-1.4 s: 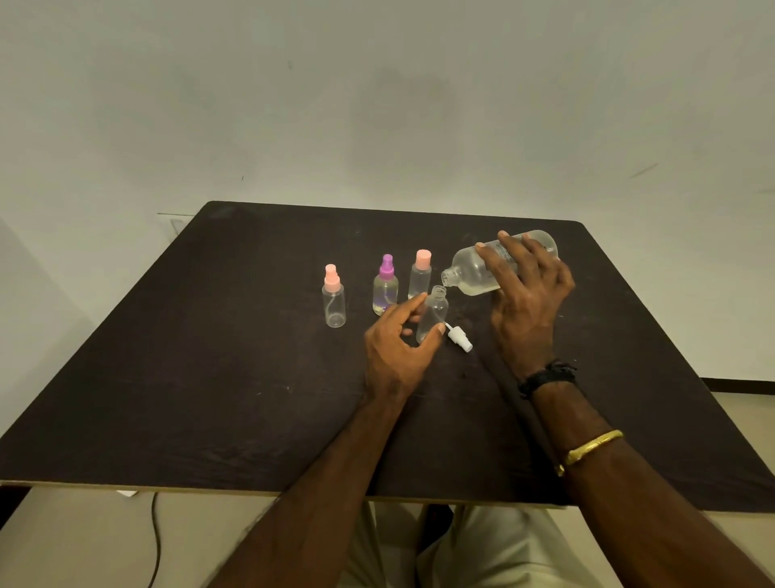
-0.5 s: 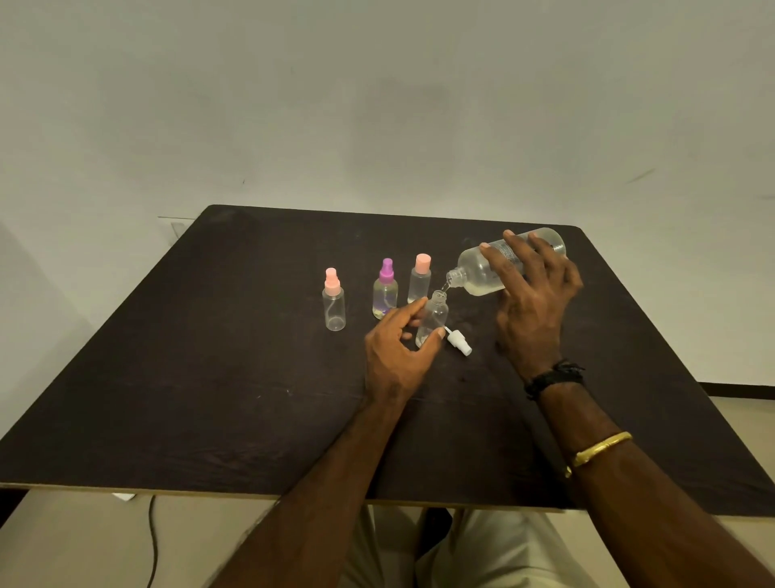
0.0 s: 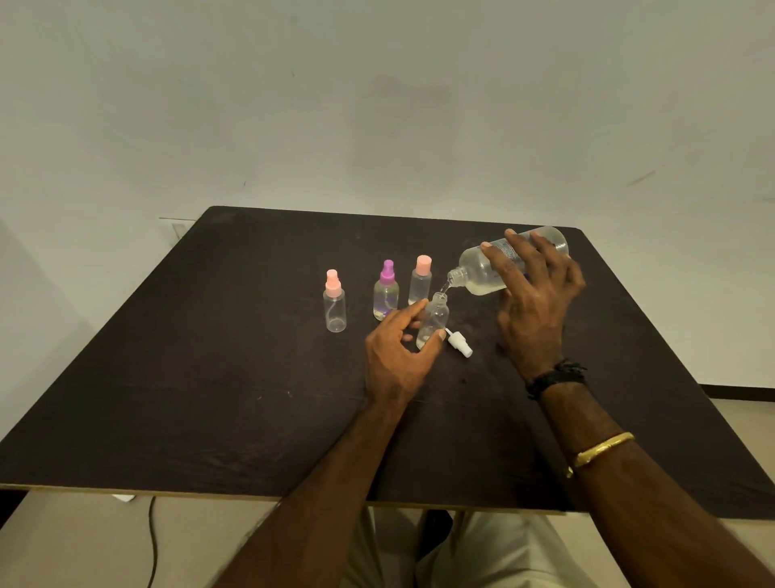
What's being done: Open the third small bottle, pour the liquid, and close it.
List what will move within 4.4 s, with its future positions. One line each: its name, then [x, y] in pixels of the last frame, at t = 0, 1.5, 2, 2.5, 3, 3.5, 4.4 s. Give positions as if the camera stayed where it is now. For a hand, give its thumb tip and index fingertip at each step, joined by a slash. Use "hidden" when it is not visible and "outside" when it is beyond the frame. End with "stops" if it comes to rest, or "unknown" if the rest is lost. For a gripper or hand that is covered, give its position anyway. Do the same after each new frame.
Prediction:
large clear bottle with blue label: [509, 259] [511, 257] [508, 259] [510, 259] [494, 275] [486, 281] [486, 278]
right hand: [513, 284]/[498, 241] [518, 283]/[497, 239] [515, 283]/[494, 242] [516, 283]/[493, 243] [502, 299]/[492, 254] [467, 295]/[510, 254] [469, 306]/[491, 292]

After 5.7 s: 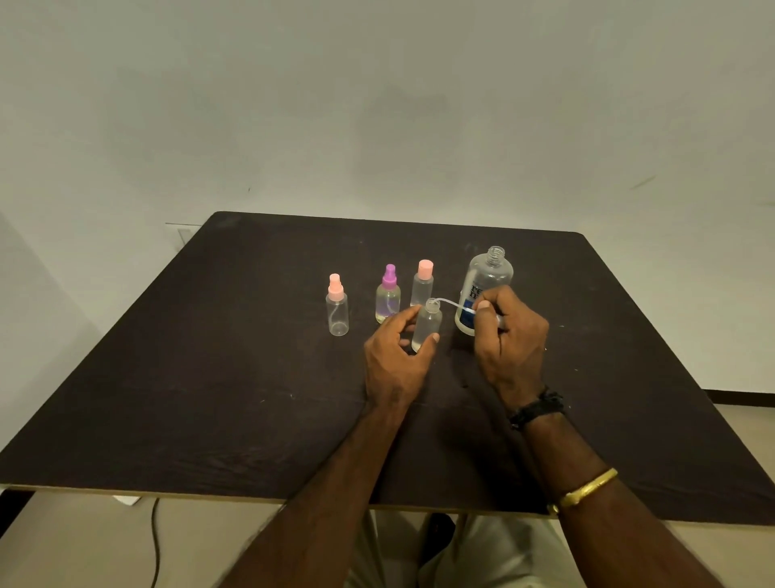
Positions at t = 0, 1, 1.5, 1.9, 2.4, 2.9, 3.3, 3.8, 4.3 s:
white spray cap with tube: [495, 319] [444, 296] [439, 297] [439, 297] [438, 296] [437, 296] [429, 293] stops
right hand: [488, 301]/[479, 312] [438, 304]/[450, 270] [434, 305]/[437, 269] [437, 305]/[438, 266] [427, 306]/[439, 272] [423, 300]/[444, 290] [421, 303]/[433, 288] [420, 308]/[425, 299] [419, 305]/[427, 291]

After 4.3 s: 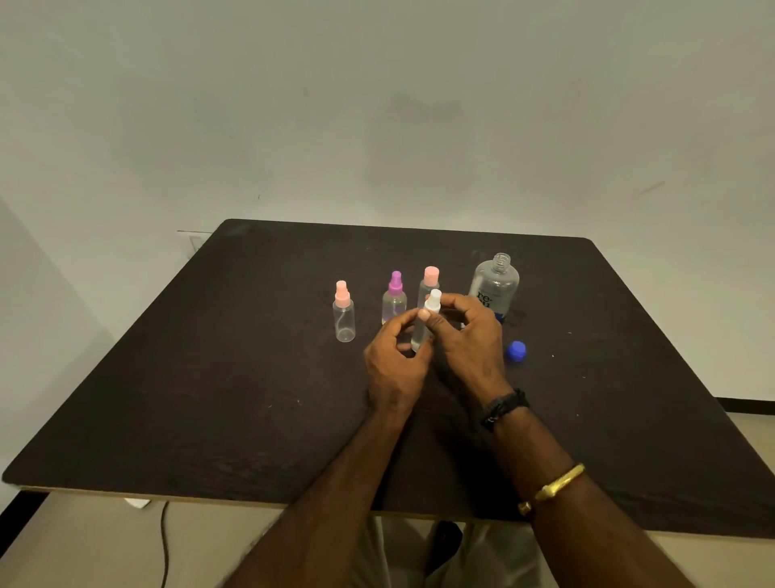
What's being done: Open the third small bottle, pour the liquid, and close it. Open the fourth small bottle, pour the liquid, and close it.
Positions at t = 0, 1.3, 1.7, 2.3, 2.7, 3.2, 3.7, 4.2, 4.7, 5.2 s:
small clear bottle (white sprayer): [421, 331] [365, 319] stops
white spray cap with tube: [434, 301] [366, 288] stops
small clear bottle (pink sprayer): [344, 321] [344, 321] [345, 321] [407, 323] [431, 339] [426, 346] [427, 346] [427, 345] [431, 340] [433, 337]
pink spray cap with tube: [341, 293] [341, 293] [342, 294] [411, 288] [441, 308] [440, 316] [441, 315] [440, 315] [450, 295] [468, 257]
left hand: [431, 333]/[414, 308] [353, 322]/[326, 293] [356, 321]/[334, 298] [420, 320]/[399, 291] [440, 343]/[430, 315] [433, 344]/[431, 320] [430, 348]/[429, 322] [438, 346]/[430, 318] stops
right hand: [424, 312]/[433, 297] [364, 296]/[378, 276] [365, 301]/[384, 277] [420, 283]/[429, 276] [428, 311]/[445, 301] [427, 324]/[439, 304] [427, 320]/[448, 295] [435, 318]/[447, 294] [449, 297]/[460, 277] [473, 256]/[477, 238]

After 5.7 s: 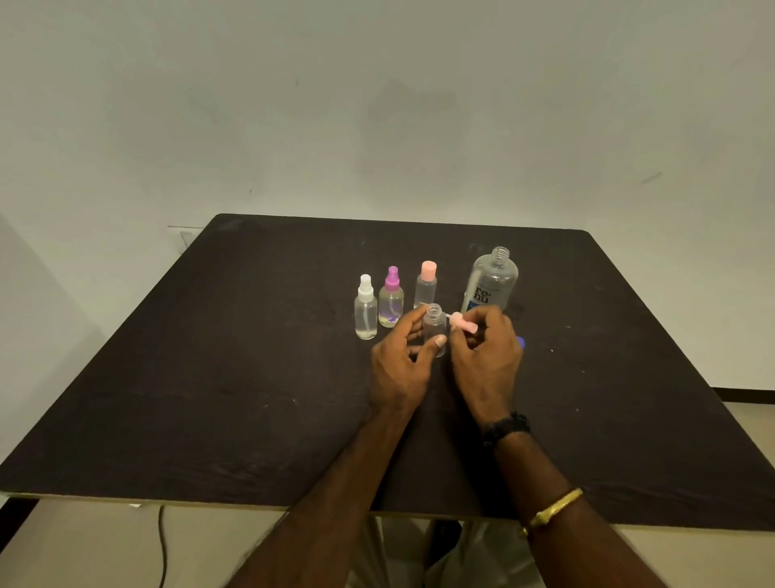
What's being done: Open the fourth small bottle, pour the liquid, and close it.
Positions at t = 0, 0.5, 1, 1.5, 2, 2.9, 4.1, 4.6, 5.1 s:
large clear bottle with blue label: [489, 287] [489, 287] [489, 287] [491, 289] [481, 272] [492, 269] [501, 257] [503, 253] [503, 250]
pink spray cap with tube: [463, 324] [456, 347] stops
right hand: [456, 325]/[464, 323] [447, 346]/[458, 342] [475, 305]/[509, 277] [470, 290]/[526, 264] [462, 289]/[503, 247] [491, 289]/[479, 252] [506, 283]/[480, 243] [508, 280]/[480, 242] [514, 277]/[477, 241]

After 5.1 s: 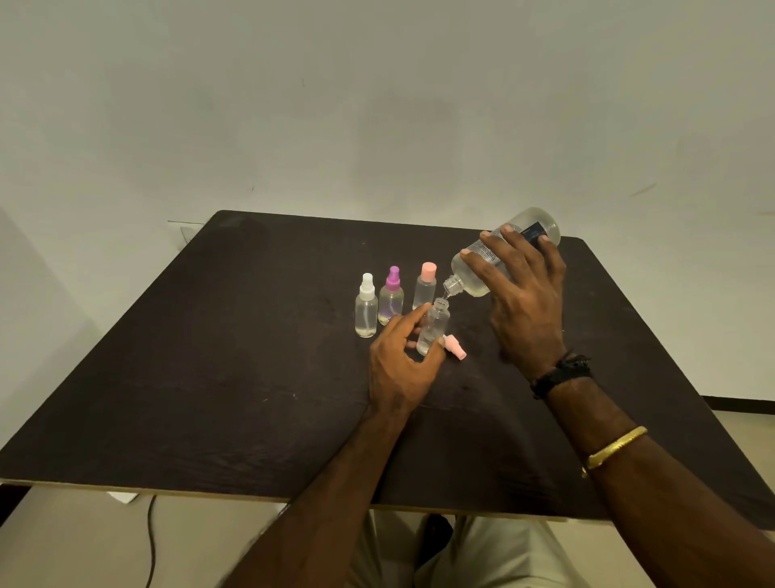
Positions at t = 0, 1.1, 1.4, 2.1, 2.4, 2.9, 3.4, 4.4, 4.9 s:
large clear bottle with blue label: [504, 252] [494, 248] [489, 246] [487, 242] [483, 239] [474, 240] [460, 250] [464, 276] [461, 288]
right hand: [511, 280]/[478, 244] [503, 272]/[468, 245] [492, 268]/[463, 246] [492, 261]/[460, 246] [489, 257]/[458, 243] [485, 260]/[457, 245] [482, 266]/[454, 252] [464, 301]/[484, 246] [455, 295]/[488, 256]

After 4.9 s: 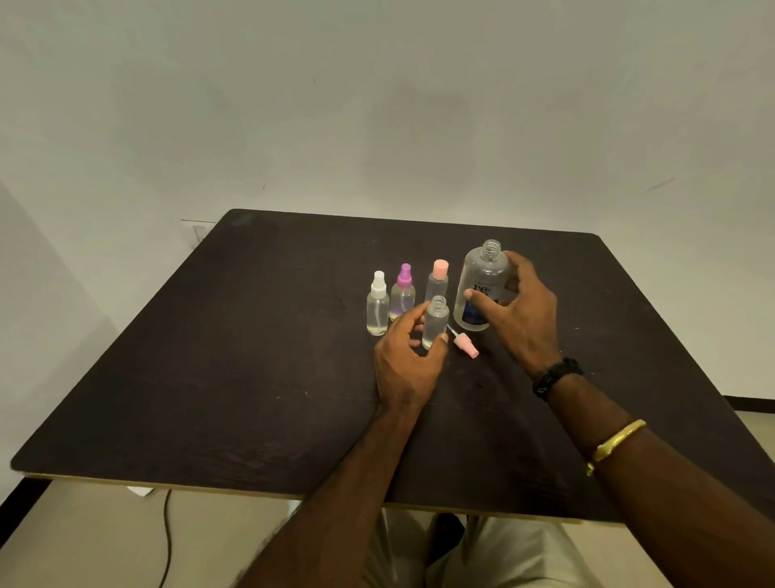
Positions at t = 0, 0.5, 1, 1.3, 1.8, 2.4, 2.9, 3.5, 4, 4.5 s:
pink spray cap with tube: [466, 346] [466, 346] [465, 344] [468, 333] [497, 293] [454, 293] [453, 299] stops
right hand: [467, 292]/[502, 253] [472, 302]/[517, 265] [455, 338]/[465, 330] [461, 332]/[467, 325] [504, 294]/[495, 284] [454, 297]/[455, 273] [438, 303]/[449, 275] [442, 306]/[445, 274] [441, 307]/[453, 273] [441, 310]/[446, 290]

